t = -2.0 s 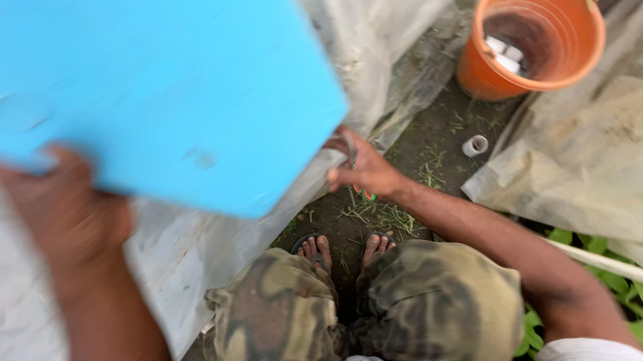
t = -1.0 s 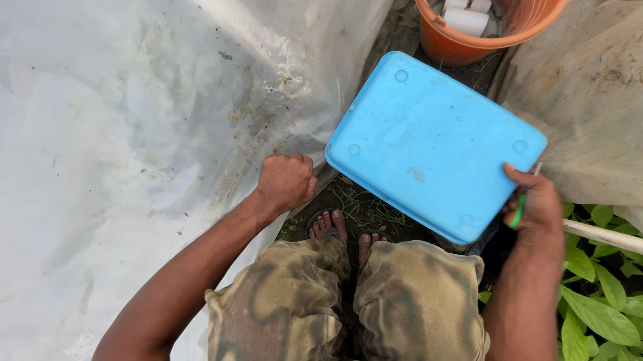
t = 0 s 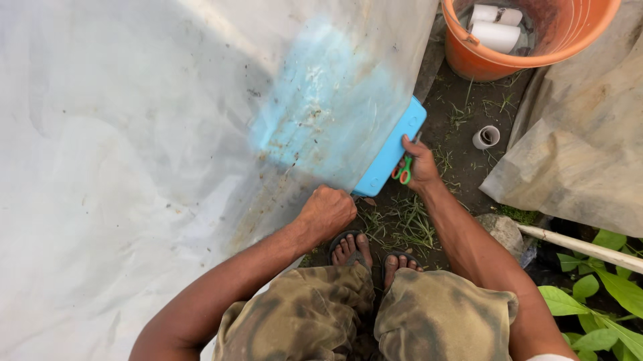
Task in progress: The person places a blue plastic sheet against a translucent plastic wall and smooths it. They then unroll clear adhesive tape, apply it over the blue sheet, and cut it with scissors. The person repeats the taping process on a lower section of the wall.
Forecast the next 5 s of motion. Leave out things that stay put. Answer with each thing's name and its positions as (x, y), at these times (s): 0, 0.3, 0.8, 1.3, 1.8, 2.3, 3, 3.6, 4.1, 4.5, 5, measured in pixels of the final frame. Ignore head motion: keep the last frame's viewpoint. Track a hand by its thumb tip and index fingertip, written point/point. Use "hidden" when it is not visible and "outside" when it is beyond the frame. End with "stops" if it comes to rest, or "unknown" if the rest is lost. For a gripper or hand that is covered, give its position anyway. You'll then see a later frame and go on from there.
blue plastic tray: (337, 112) (305, 109) (309, 111) (297, 100) (299, 94) stops
green and orange scissors: (407, 164) (381, 168) (390, 173) (397, 161) (346, 111) (333, 105) (331, 134) (339, 152) (346, 166) (347, 134) (341, 132)
large translucent plastic sheet: (181, 140) (167, 146) (174, 143) stops
left hand: (336, 212)/(334, 211) (334, 199)/(323, 202) (338, 173)/(346, 158) (324, 144)/(344, 82) (346, 167)/(353, 123) (362, 190)/(339, 193) (302, 149)/(309, 76) (271, 97)/(296, 63) (261, 97)/(298, 63) (272, 88)/(289, 46) (268, 89)/(275, 44)
right hand: (404, 137)/(398, 144) (368, 140)/(367, 141) (372, 148)/(369, 143) (390, 132)/(379, 129) (340, 94)/(318, 76) (349, 98)/(310, 75) (311, 134)/(314, 138) (329, 125)/(302, 97) (323, 177)/(295, 170) (315, 150)/(280, 129) (312, 155)/(282, 150)

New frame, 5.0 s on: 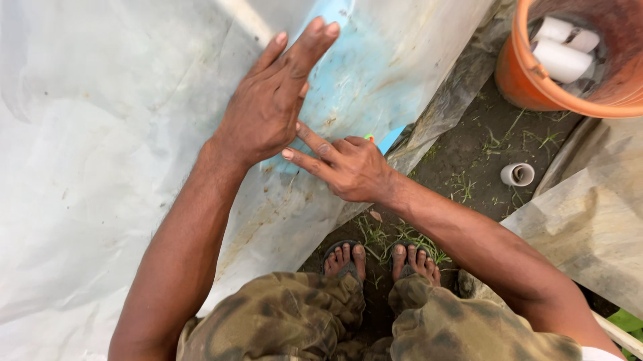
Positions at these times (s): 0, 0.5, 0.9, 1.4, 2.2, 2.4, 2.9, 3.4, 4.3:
green and orange scissors: (369, 138) (383, 143) (392, 147) (405, 151) (388, 181) (384, 230) (404, 225) (432, 219) (432, 219)
left hand: (302, 81)/(322, 36) (328, 141)/(314, 39) (334, 137)/(345, 49) (304, 170)/(338, 54) (315, 162)/(322, 57) (269, 143)/(301, 41) (252, 104)/(358, 77) (348, 94)/(434, 74) (463, 119)/(489, 107)
right hand: (333, 157)/(303, 148) (351, 102)/(328, 69) (389, 140)/(380, 95) (360, 159)/(343, 127) (356, 196)/(326, 173) (369, 205)/(348, 182) (395, 193)/(404, 195) (521, 167)/(451, 130) (569, 197)/(485, 140)

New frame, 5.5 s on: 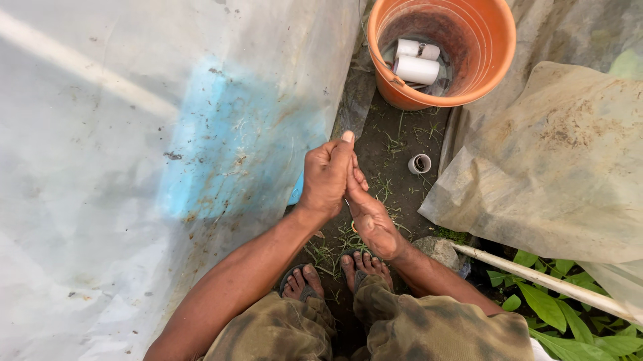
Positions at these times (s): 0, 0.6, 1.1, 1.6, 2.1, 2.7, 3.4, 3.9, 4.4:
wide roll of clear tape: (417, 70) (417, 70) (417, 70) (417, 70) (417, 70) (417, 70) (417, 70) (413, 71) (460, 13)
left hand: (353, 136)/(353, 164) (341, 146)/(354, 132) (367, 180)/(382, 184) (376, 215)/(382, 173) (346, 255)/(359, 219) (220, 331)/(256, 304) (230, 289)/(230, 275) unknown
right hand: (365, 218)/(347, 169) (371, 195)/(353, 163) (397, 164)/(400, 129) (403, 163)/(369, 163) (457, 258)/(440, 266) (474, 218)/(465, 240) (453, 41)/(468, 25) (389, 67)/(440, 34) (485, 9)/outside

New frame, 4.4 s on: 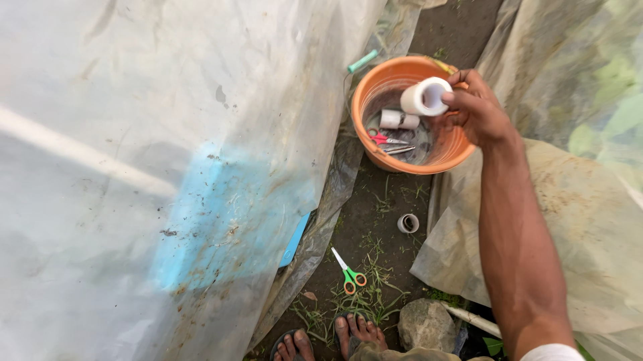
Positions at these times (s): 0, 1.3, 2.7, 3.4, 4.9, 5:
wide roll of clear tape: (426, 97) (299, 312) (283, 282) (280, 282) (282, 279) (280, 276)
left hand: (201, 332)/(191, 306) (277, 317)/(303, 284) (245, 271)/(282, 267) (247, 272)/(282, 268) (291, 292)/(277, 252) (292, 293)/(275, 252)
right hand: (444, 98)/(444, 87) outside (296, 296)/(287, 270) (300, 286)/(289, 269) (310, 272)/(319, 267) (314, 269)/(324, 258)

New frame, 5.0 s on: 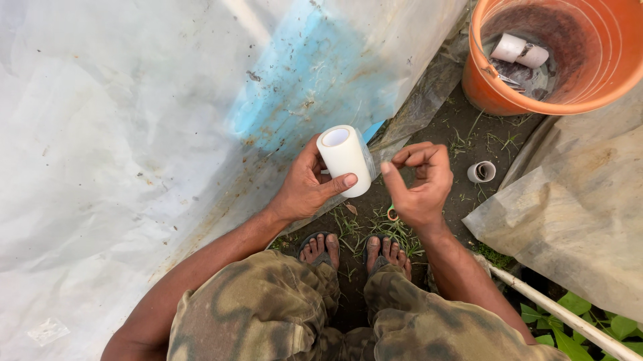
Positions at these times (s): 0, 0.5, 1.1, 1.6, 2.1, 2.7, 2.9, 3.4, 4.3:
wide roll of clear tape: (345, 161) (352, 174) (349, 187) (350, 184) (349, 192) (347, 182) (342, 177) (342, 178) (335, 183)
left hand: (353, 180)/(346, 138) (356, 188)/(356, 151) (350, 182)/(357, 165) (350, 184)/(357, 157) (351, 192)/(364, 154) (352, 182)/(349, 152) (344, 174)/(342, 146) (341, 169)/(344, 153) (351, 179)/(332, 155)
right hand: (386, 165)/(401, 158) (374, 165)/(368, 178) (373, 172)/(379, 190) (384, 166)/(385, 187) (378, 162)/(365, 177) (403, 157)/(399, 160) (402, 165)/(382, 163) (368, 186)/(352, 190) (387, 186)/(376, 192)

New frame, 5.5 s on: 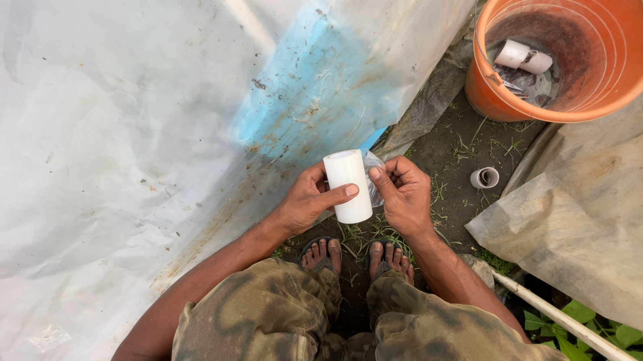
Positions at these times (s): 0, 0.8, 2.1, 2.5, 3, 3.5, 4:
wide roll of clear tape: (348, 187) (316, 179) (322, 117) stops
left hand: (351, 189)/(352, 166) (334, 176)/(312, 147) (331, 114)/(293, 98) (330, 114)/(290, 96) (329, 114)/(290, 103) stops
right hand: (372, 171)/(376, 178) (371, 138)/(378, 139) (330, 47)/(359, 57) (328, 47)/(357, 57) (326, 48)/(357, 58) (328, 43)/(357, 54) (334, 33)/(354, 52)

